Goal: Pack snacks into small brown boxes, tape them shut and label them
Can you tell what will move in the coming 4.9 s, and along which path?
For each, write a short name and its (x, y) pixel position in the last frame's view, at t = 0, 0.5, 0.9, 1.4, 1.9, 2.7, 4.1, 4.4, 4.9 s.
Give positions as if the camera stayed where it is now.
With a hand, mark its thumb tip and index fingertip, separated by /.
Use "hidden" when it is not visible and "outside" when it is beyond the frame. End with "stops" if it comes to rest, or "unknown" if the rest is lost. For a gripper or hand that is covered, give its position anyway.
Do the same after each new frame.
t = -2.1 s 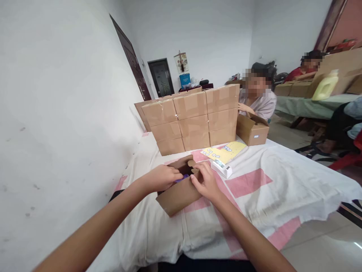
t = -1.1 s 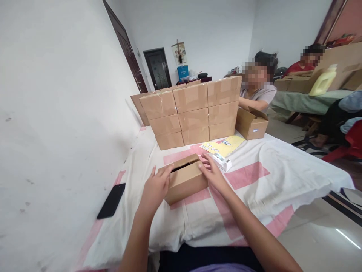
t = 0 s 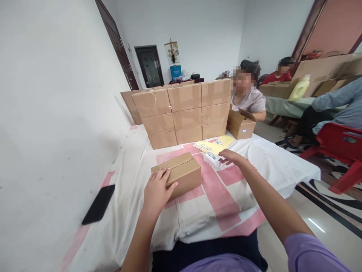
piece of clear tape: hidden hidden hidden hidden hidden hidden hidden (221, 161) (192, 163)
right hand: (218, 157)/(219, 155) (221, 156)/(222, 159) (220, 160)/(225, 162) (220, 160)/(228, 162) (220, 158)/(228, 160) (221, 158)/(227, 159) (222, 161)/(228, 161) (224, 159)/(228, 161) (191, 164)/(195, 163)

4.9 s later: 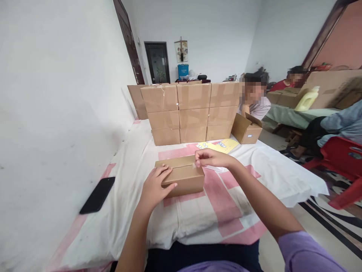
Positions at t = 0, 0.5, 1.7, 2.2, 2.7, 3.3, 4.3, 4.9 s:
small brown cardboard box: (180, 175) (181, 176) (180, 177) (180, 176) (180, 174) (178, 159) (178, 154) (177, 154)
piece of clear tape: (196, 163) (182, 166) (179, 167) (180, 167) (174, 163) stops
left hand: (174, 182)/(172, 170) (174, 183)/(172, 170) (175, 183)/(172, 170) (178, 187)/(178, 170) (179, 187)/(180, 172) (175, 169)/(177, 156) (177, 164)/(178, 152) (178, 165)/(178, 152)
right hand: (197, 164)/(201, 164) (188, 167)/(184, 164) (183, 163)/(178, 168) (179, 169)/(178, 169) (180, 153)/(182, 148) (215, 148)/(213, 148) (208, 151)/(208, 150) (208, 150)/(207, 150)

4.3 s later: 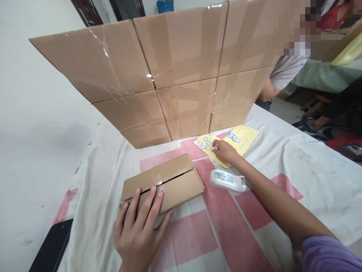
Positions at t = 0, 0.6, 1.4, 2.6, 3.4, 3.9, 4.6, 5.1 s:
small brown cardboard box: (163, 187) (162, 187) (163, 189) (155, 196) (157, 197) (154, 199) (177, 213) (234, 149)
small blue-edged white label: (213, 149) (212, 149) (214, 149) (198, 194) (198, 192) (196, 203) hidden hidden
left hand: (165, 207)/(161, 191) (166, 208)/(161, 192) (165, 208)/(161, 193) (143, 215)/(140, 203) (145, 216)/(142, 204) (145, 218)/(146, 206) (148, 227)/(147, 222) (165, 208)/(171, 196)
right hand: (213, 150)/(213, 149) (214, 150)/(213, 150) (215, 152)/(214, 151) (199, 199)/(195, 198) (196, 198)/(196, 192) (191, 196)/(183, 183) (216, 266)/(204, 201) unknown

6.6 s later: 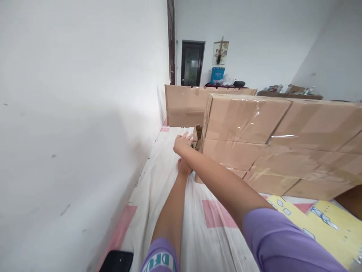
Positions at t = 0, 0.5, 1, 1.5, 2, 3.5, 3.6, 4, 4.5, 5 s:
small brown cardboard box: (197, 136) (198, 135) (178, 142) (222, 252) outside outside outside outside outside outside
right hand: (178, 148)/(181, 138) (187, 142)/(189, 133) (173, 157)/(168, 152) (271, 243)/(250, 250) outside outside outside outside outside outside

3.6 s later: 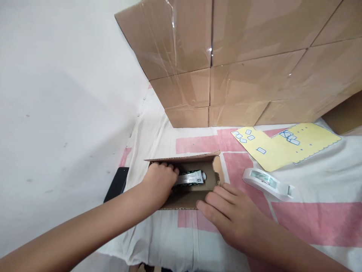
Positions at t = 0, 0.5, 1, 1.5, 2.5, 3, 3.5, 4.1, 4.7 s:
small brown cardboard box: (187, 182) (183, 188) (179, 189) (179, 187) (186, 167) (186, 167) (189, 169) (191, 171) (188, 172)
green and white snack carton: (190, 178) (196, 178) (193, 178) (197, 176) (182, 167) (182, 167) hidden hidden hidden
left hand: (169, 191)/(174, 173) (186, 181)/(190, 177) (183, 176)/(189, 173) (187, 175)/(190, 172) (151, 186)/(159, 165) (156, 180)/(147, 166) (159, 175)/(148, 157) (170, 174)/(177, 167) (204, 184)/(204, 159)
right hand: (210, 207)/(201, 210) (205, 219)/(198, 221) (205, 217)/(199, 217) (207, 214)/(196, 210) (215, 185)/(205, 173) (210, 177)/(207, 164) (212, 174)/(221, 146) (214, 171)/(209, 161) (284, 140)/(276, 139)

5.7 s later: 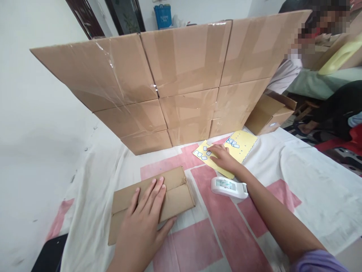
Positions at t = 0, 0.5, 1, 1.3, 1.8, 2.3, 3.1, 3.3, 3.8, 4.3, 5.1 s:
small brown cardboard box: (152, 204) (152, 205) (153, 204) (153, 204) (152, 204) (151, 204) (150, 204) (150, 204) (150, 206) (165, 211) (165, 211)
small blue-edged white label: hidden hidden hidden hidden hidden (234, 145) (234, 144) (236, 142) (233, 136) (236, 154) (257, 129)
left hand: (173, 214)/(168, 185) (173, 214)/(168, 184) (172, 213)/(167, 184) (172, 215)/(167, 185) (172, 215)/(167, 185) (172, 215)/(167, 185) (173, 215)/(167, 185) (173, 216)/(167, 185) (172, 214)/(166, 185) (236, 157)/(231, 175) (244, 143)/(239, 140)
right hand: (212, 156)/(206, 151) (223, 146)/(219, 143) (234, 147)/(235, 147) (235, 147)/(232, 144) (236, 148)/(232, 146) (235, 148)/(232, 145) (232, 146)/(233, 144) (237, 143)/(235, 143) (234, 137)/(232, 137) (242, 150)/(240, 148) (291, 122)/(286, 120)

